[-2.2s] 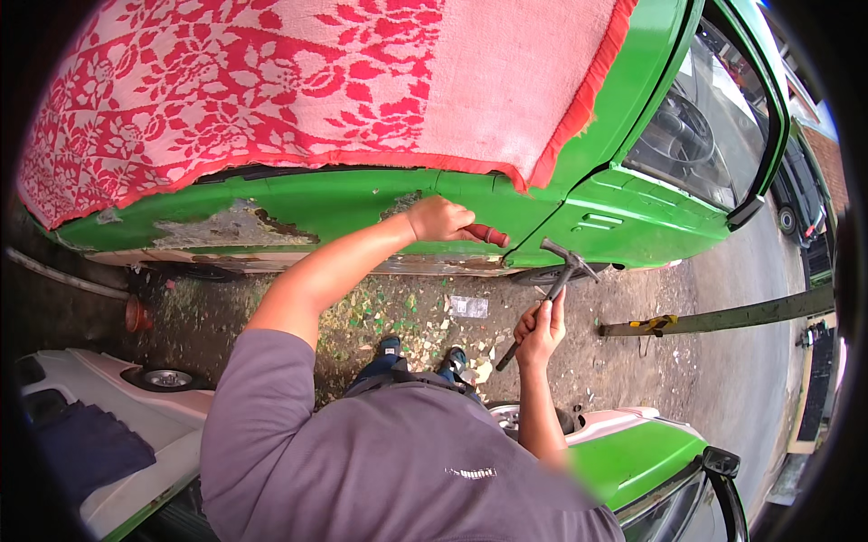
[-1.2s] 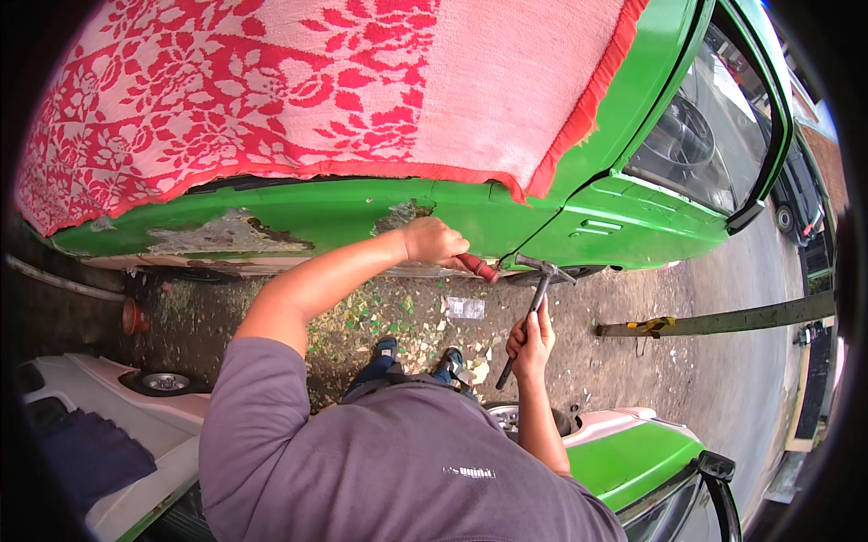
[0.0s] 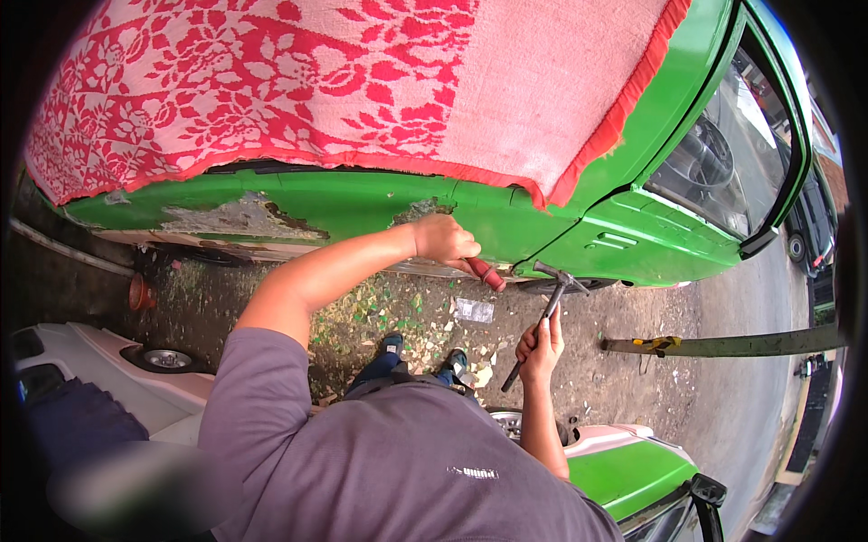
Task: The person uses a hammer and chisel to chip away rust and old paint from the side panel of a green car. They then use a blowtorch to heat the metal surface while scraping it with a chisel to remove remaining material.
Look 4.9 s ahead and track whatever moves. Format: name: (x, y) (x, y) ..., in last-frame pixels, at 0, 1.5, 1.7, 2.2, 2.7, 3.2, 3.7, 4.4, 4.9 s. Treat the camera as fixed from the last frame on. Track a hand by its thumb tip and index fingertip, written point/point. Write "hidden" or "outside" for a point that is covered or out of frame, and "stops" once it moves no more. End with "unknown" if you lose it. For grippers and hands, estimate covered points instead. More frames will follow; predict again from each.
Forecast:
metal chipping hammer: (551, 306) (512, 335) (545, 358) (517, 334) (527, 322) (519, 322) (540, 338) (541, 338) (524, 335)
red-handled chisel: (476, 264) (477, 258) (479, 255) (481, 253) (480, 254) (475, 257) (449, 255) (472, 266) (475, 254)
left hand: (470, 274)/(461, 251) (474, 270)/(466, 249) (474, 267)/(466, 246) (478, 265)/(471, 244) (476, 266)/(464, 243) (473, 270)/(463, 249) (446, 267)/(437, 247) (468, 276)/(459, 252) (469, 264)/(463, 242)
right hand: (543, 320)/(556, 301) (494, 349)/(519, 332) (523, 369)/(546, 356) (501, 349)/(521, 332) (512, 338)/(532, 321) (503, 336)/(521, 318) (523, 352)/(546, 335) (527, 352)/(548, 334) (505, 347)/(530, 328)

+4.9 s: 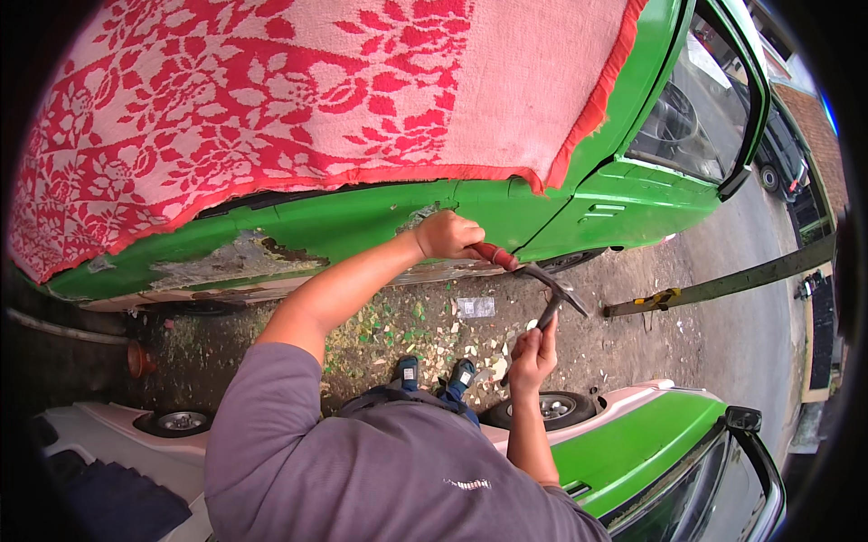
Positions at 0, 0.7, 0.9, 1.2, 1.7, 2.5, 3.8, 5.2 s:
metal chipping hammer: (548, 314) (583, 306) (560, 305) (572, 304) (575, 300) (565, 302) (586, 304) (569, 284)
red-handled chisel: (484, 249) (483, 234) (486, 235) (488, 230) (470, 259) (476, 262) (487, 238) (465, 249)
left hand: (481, 260)/(470, 240) (484, 251)/(469, 234) (486, 242)/(472, 228) (483, 243)/(473, 231) (462, 263)/(455, 252) (474, 267)/(464, 253) (481, 244)/(474, 235) (470, 247)/(449, 247)
right hand: (533, 330)/(551, 307) (563, 320)/(586, 296) (544, 318)/(568, 294) (553, 320)/(573, 297) (562, 318)/(579, 296) (553, 320)/(569, 297) (558, 317)/(572, 293) (563, 307)/(572, 278)

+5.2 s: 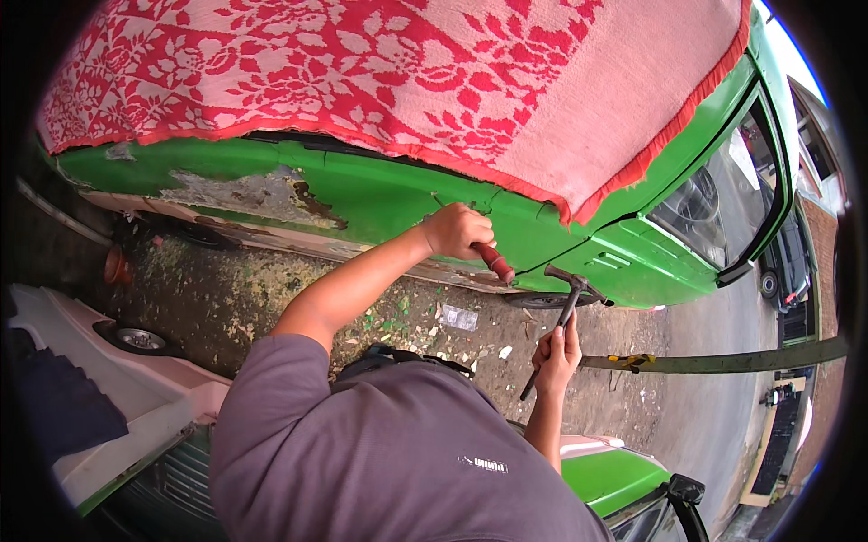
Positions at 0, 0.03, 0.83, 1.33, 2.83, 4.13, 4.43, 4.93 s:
metal chipping hammer: (567, 312) (567, 311) (565, 319) (556, 317) (542, 299) (531, 322) (530, 311) (536, 318)
red-handled chisel: (486, 251) (487, 247) (443, 264) (464, 270) (479, 256) (476, 268) (473, 263) (466, 257)
left hand: (490, 251)/(472, 244) (492, 245)/(473, 239) (441, 269)/(432, 263) (460, 279)/(459, 271) (475, 264)/(469, 252) (472, 279)/(465, 264) (469, 274)/(463, 260) (468, 273)/(455, 253)
right hand: (556, 329)/(570, 307) (557, 329)/(571, 307) (559, 337)/(567, 316) (552, 333)/(559, 313) (524, 304)/(535, 293) (516, 331)/(527, 321) (515, 320)/(524, 308) (529, 329)/(539, 318)

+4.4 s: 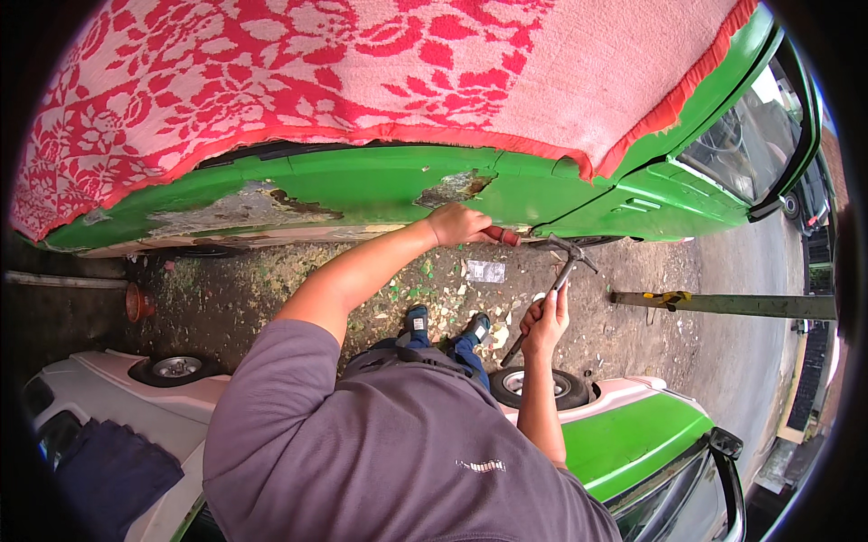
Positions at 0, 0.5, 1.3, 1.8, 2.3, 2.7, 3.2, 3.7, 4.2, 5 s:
metal chipping hammer: (560, 278) (567, 286) (527, 255) (513, 244) (473, 222) (441, 229) (320, 156) (235, 106) (297, 112) (175, 167)
red-handled chisel: (491, 230) (481, 230) (212, 183) (209, 175) (217, 168) (218, 159) (254, 144) (247, 152) (221, 170) (253, 149)
left hand: (488, 244)/(479, 229) (486, 247)/(468, 227) (182, 205)/(235, 184) (183, 203)/(237, 174) (197, 187)/(245, 164) (201, 181)/(248, 159) (243, 162)/(280, 154) (265, 149)/(268, 155) (232, 164)/(242, 169) (267, 149)/(271, 152)
right hand: (545, 291)/(554, 274) (561, 300)/(571, 284) (523, 274)/(531, 247) (513, 263)/(515, 236) (475, 248)/(474, 215) (440, 253)/(445, 220) (335, 206)/(324, 143) (269, 158)/(247, 94) (324, 157)/(313, 106) (243, 193)/(175, 154)

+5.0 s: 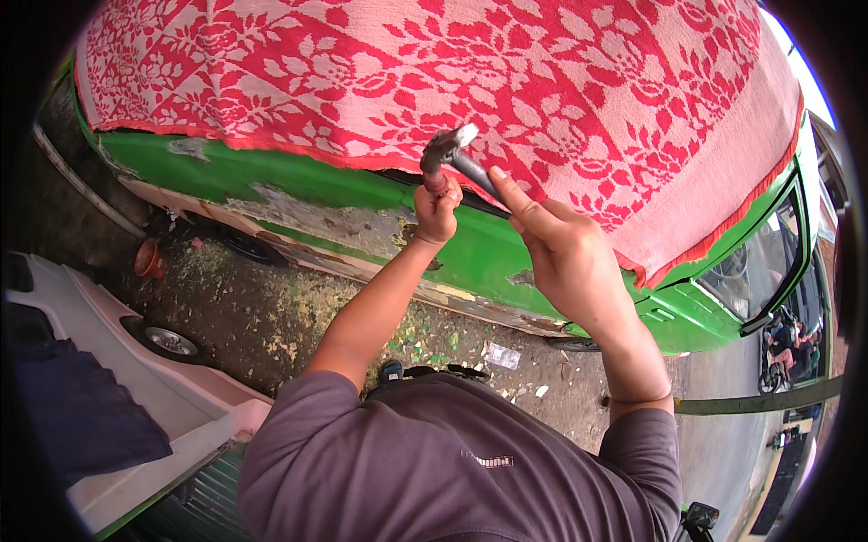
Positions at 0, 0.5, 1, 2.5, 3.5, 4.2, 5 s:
metal chipping hammer: (477, 175) (475, 169) (471, 168) (548, 136) (633, 330) (634, 340) (624, 349)
red-handled chisel: (435, 184) (440, 184) (435, 185) (434, 169) (562, 318) (555, 315) (573, 301)
left hand: (450, 192)/(449, 195) (455, 192)/(453, 196) (452, 189)/(450, 198) (450, 176)/(448, 186) (575, 314)/(558, 306) (567, 307)/(552, 302) (575, 302)/(568, 297)
right hand: (530, 227)/(501, 171) (531, 216)/(498, 164) (531, 218)/(497, 162) (562, 182)/(563, 135) (625, 348)/(636, 325) (628, 357)/(637, 335) (620, 365)/(627, 344)

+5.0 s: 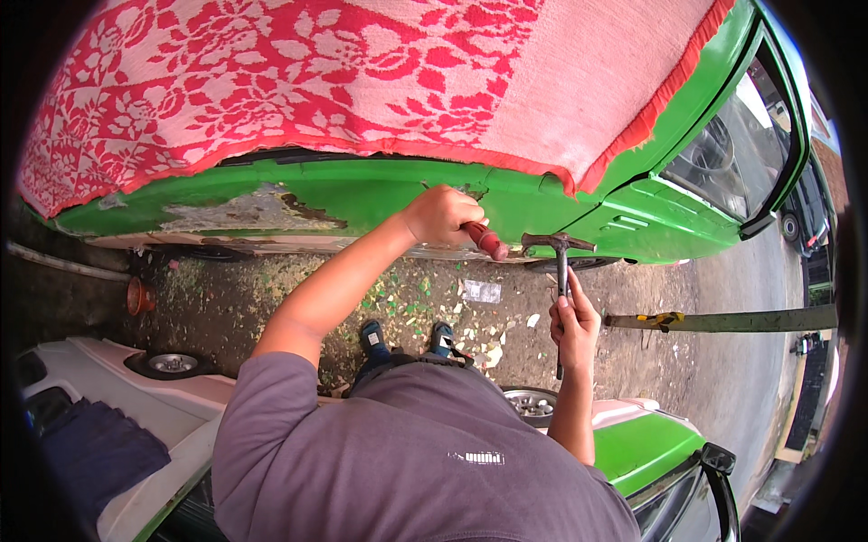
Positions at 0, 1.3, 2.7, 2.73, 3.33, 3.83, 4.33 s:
metal chipping hammer: (563, 276) (574, 282) (296, 298) (294, 305) (280, 415) (275, 436) (272, 445)
red-handled chisel: (473, 229) (465, 235) (314, 421) (320, 428) (367, 480) stops
left hand: (478, 229)/(464, 225) (471, 237)/(459, 233) (315, 413)/(321, 417) (320, 421)/(326, 424) (361, 475)/(363, 474) (361, 473)/(360, 475) (366, 470)/(364, 469)
right hand: (560, 298)/(569, 269) (565, 301)/(579, 273) (307, 301)/(310, 303) (305, 306)/(308, 308) (289, 409)/(285, 408) (281, 434)/(276, 431) (276, 439)/(270, 439)

